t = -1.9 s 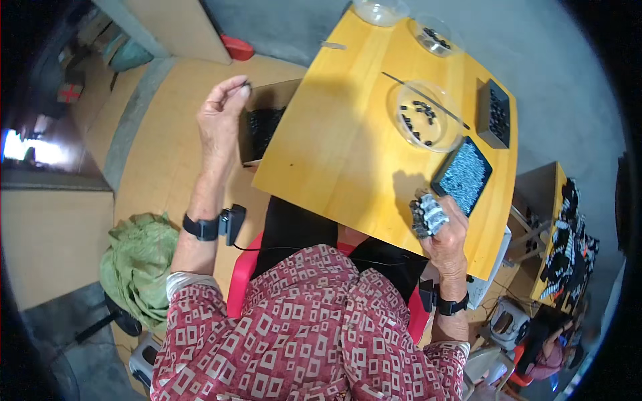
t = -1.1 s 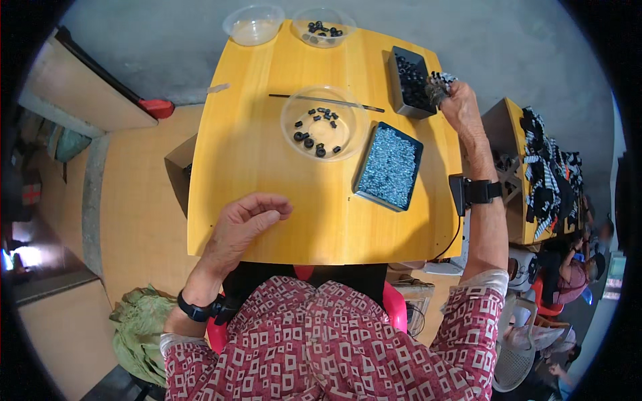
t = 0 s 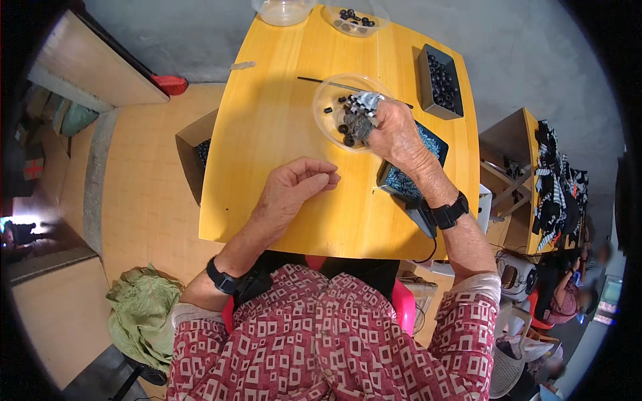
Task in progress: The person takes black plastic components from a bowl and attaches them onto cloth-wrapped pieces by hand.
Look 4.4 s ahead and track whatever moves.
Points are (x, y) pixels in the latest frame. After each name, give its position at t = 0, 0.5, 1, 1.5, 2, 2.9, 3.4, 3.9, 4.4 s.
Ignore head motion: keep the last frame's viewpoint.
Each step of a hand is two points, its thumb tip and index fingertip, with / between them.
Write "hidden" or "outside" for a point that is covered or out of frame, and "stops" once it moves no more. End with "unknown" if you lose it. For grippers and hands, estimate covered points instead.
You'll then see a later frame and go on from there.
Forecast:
round black plastic cap: (336, 148) (345, 171) (368, 194) (383, 200) (375, 199) (363, 199) stops
left hand: (325, 177)/(334, 170) (334, 172)/(339, 166) (355, 190)/(360, 183) (371, 195)/(375, 190) (361, 196)/(366, 193) (355, 195)/(359, 192) unknown
right hand: (362, 121)/(360, 111) (359, 190)/(357, 178) (370, 208)/(378, 196) (385, 216)/(392, 207) (380, 220)/(383, 207) (417, 172)/(410, 166) (419, 165)/(414, 154) (425, 163)/(422, 147) (427, 171)/(423, 159)

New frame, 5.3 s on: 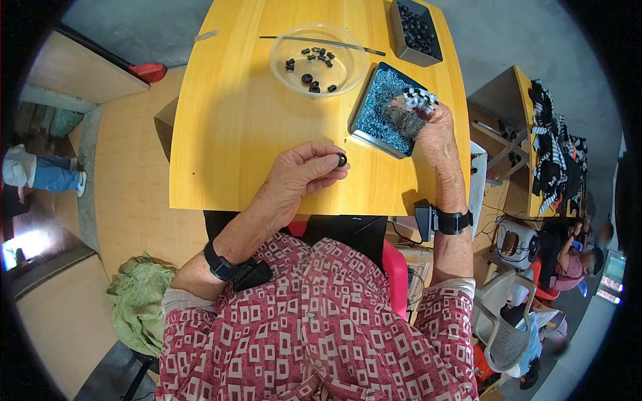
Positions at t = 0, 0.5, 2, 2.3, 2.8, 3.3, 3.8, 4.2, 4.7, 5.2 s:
round black plastic cap: (341, 159) (347, 156) (367, 151) (370, 156) (370, 158) (361, 158) (338, 151) (333, 145) (330, 142) (318, 126)
small black plastic plug: hidden hidden hidden hidden hidden hidden hidden hidden (329, 49) (329, 111)
left hand: (332, 156)/(339, 152) (338, 154)/(344, 149) (361, 156)/(364, 141) (364, 163)/(367, 147) (361, 162)/(364, 149) (353, 161)/(361, 147) (331, 155)/(335, 145) (326, 148)/(330, 139) (324, 146)/(328, 137) (310, 131)/(314, 117)
right hand: (394, 113)/(393, 101) (402, 121)/(402, 108) (398, 163)/(407, 136) (391, 173)/(397, 157) (385, 178)/(392, 165) (371, 183)/(379, 164) (358, 66)/(354, 61) (334, 56)/(334, 56) (338, 58)/(336, 53) (339, 123)/(335, 105)

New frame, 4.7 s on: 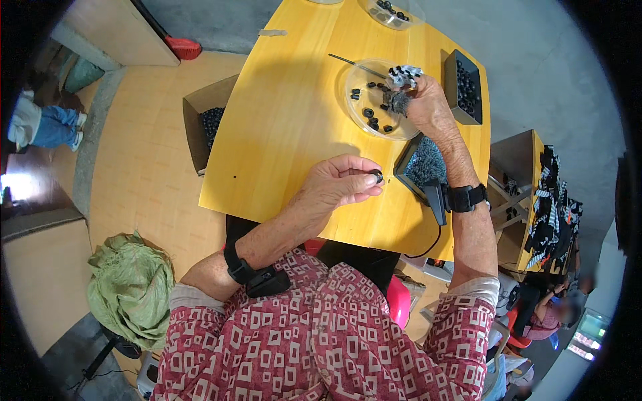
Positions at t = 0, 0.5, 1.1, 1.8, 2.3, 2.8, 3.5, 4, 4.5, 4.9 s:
round black plastic cap: (376, 176) (374, 161) (402, 187) (402, 189) (407, 192) (407, 195) (412, 203) (410, 204) (408, 204) (404, 205)
small black plastic plug: (387, 84) (389, 150) (411, 185) (409, 189) (421, 193) (416, 193) (424, 205) (421, 208) (418, 207) (412, 206)
left hand: (371, 179)/(374, 170) (367, 163)/(370, 151) (397, 188)/(401, 176) (397, 192)/(400, 181) (404, 191)/(407, 181) (403, 198)/(408, 185) (407, 208)/(412, 193) (405, 210)/(410, 196) (406, 211)/(410, 196) (401, 210)/(405, 200)
right hand: (394, 96)/(392, 90) (396, 164)/(396, 147) (412, 201)/(423, 186) (411, 212)/(419, 201) (422, 202)/(428, 190) (419, 210)/(428, 203) (424, 217)/(436, 207) (420, 219)/(431, 210) (421, 220)/(429, 212) (417, 222)/(426, 214)

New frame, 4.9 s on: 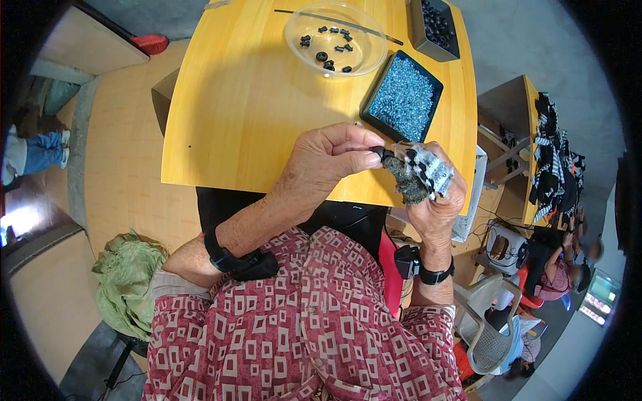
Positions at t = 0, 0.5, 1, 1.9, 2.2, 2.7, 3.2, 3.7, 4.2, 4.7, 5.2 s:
round black plastic cap: (378, 153) (382, 156) (380, 155) (374, 153) (368, 151) (369, 148) hidden hidden hidden (395, 169) (395, 176)
small black plastic plug: (388, 153) (395, 156) (392, 156) (384, 154) (374, 151) hidden hidden hidden hidden hidden hidden
left hand: (374, 159)/(379, 147) (378, 159)/(381, 147) (374, 159)/(379, 148) (372, 158)/(375, 147) (363, 156)/(366, 144) (361, 150)/(365, 142) (365, 157)/(368, 156) (372, 156)/(376, 153) (376, 165)/(381, 163) (386, 160)/(392, 161) (386, 176)/(388, 178)
right hand: (398, 172)/(406, 161) (399, 169)/(409, 158) (399, 171)/(408, 162) (386, 165)/(396, 161) (374, 170)/(384, 162) (371, 169)/(382, 157) (363, 177)/(375, 163) (371, 171)/(384, 156) (381, 182)/(396, 169) (387, 179)/(407, 167) (389, 186)/(405, 177)

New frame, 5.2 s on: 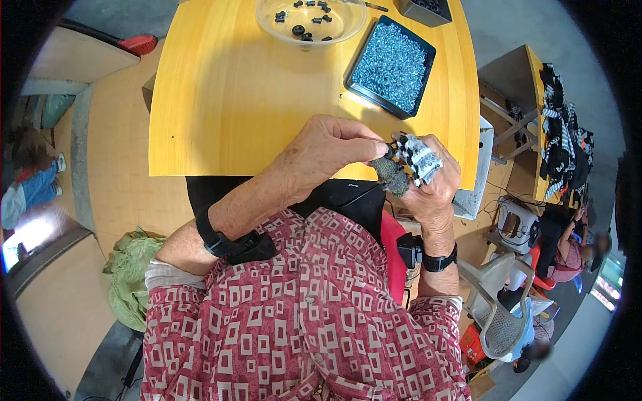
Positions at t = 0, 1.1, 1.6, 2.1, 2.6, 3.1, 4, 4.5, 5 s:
round black plastic cap: (389, 150) hidden (400, 149) (384, 142) (366, 134) (371, 133) hidden hidden hidden
round black plastic cap: (298, 30) (298, 30) (298, 30) (298, 30) (298, 30) (298, 30) (298, 30) (298, 30) (292, 55)
left hand: (379, 151)/(383, 152) (390, 100)/(419, 124) (367, 100)/(390, 114) (375, 139)/(384, 120) (345, 123)/(356, 109) (345, 125)/(358, 114) (153, 87)/(156, 74) (272, 132)/(283, 122) (269, 132)/(280, 123)
right hand: (384, 161)/(400, 150) (365, 164)/(379, 154) (384, 158)/(406, 151) (376, 150)/(397, 138) (356, 143)/(379, 131) (360, 147)/(382, 132) (385, 142)/(383, 124) (449, 32)/(447, 24) (330, 25)/(327, 22)

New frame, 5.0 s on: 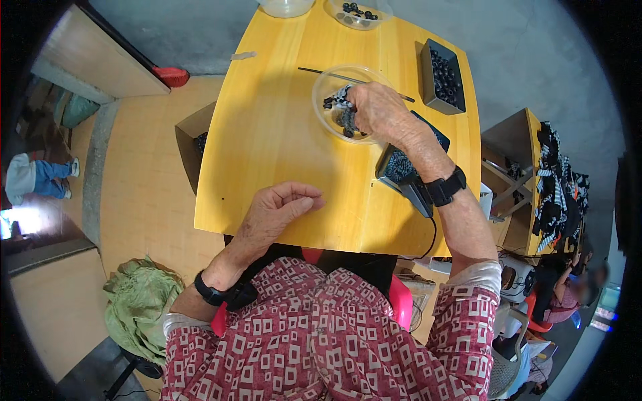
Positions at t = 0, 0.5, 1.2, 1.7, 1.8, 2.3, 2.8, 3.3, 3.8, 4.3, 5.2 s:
round black plastic cap: (335, 142) (331, 169) (363, 198) (368, 198) (368, 197) (373, 197) (362, 198) (357, 194) (358, 194) (357, 193) (371, 188)
left hand: (310, 201)/(318, 194) (320, 168)/(329, 160) (354, 193)/(356, 181) (359, 194)/(362, 181) (359, 193)/(362, 181) (364, 196)/(367, 179) (356, 200)/(362, 187) (351, 195)/(356, 186) (351, 194)/(357, 185) (348, 193)/(355, 184) (363, 188)/(369, 180)
right hand: (362, 112)/(360, 109) (348, 181)/(347, 166) (367, 214)/(374, 199) (370, 213)/(377, 199) (370, 213)/(377, 198) (374, 210)/(382, 196) (390, 198)/(396, 185) (412, 164)/(412, 158) (415, 161)/(411, 154) (420, 160)/(422, 148) (428, 162)/(426, 151)

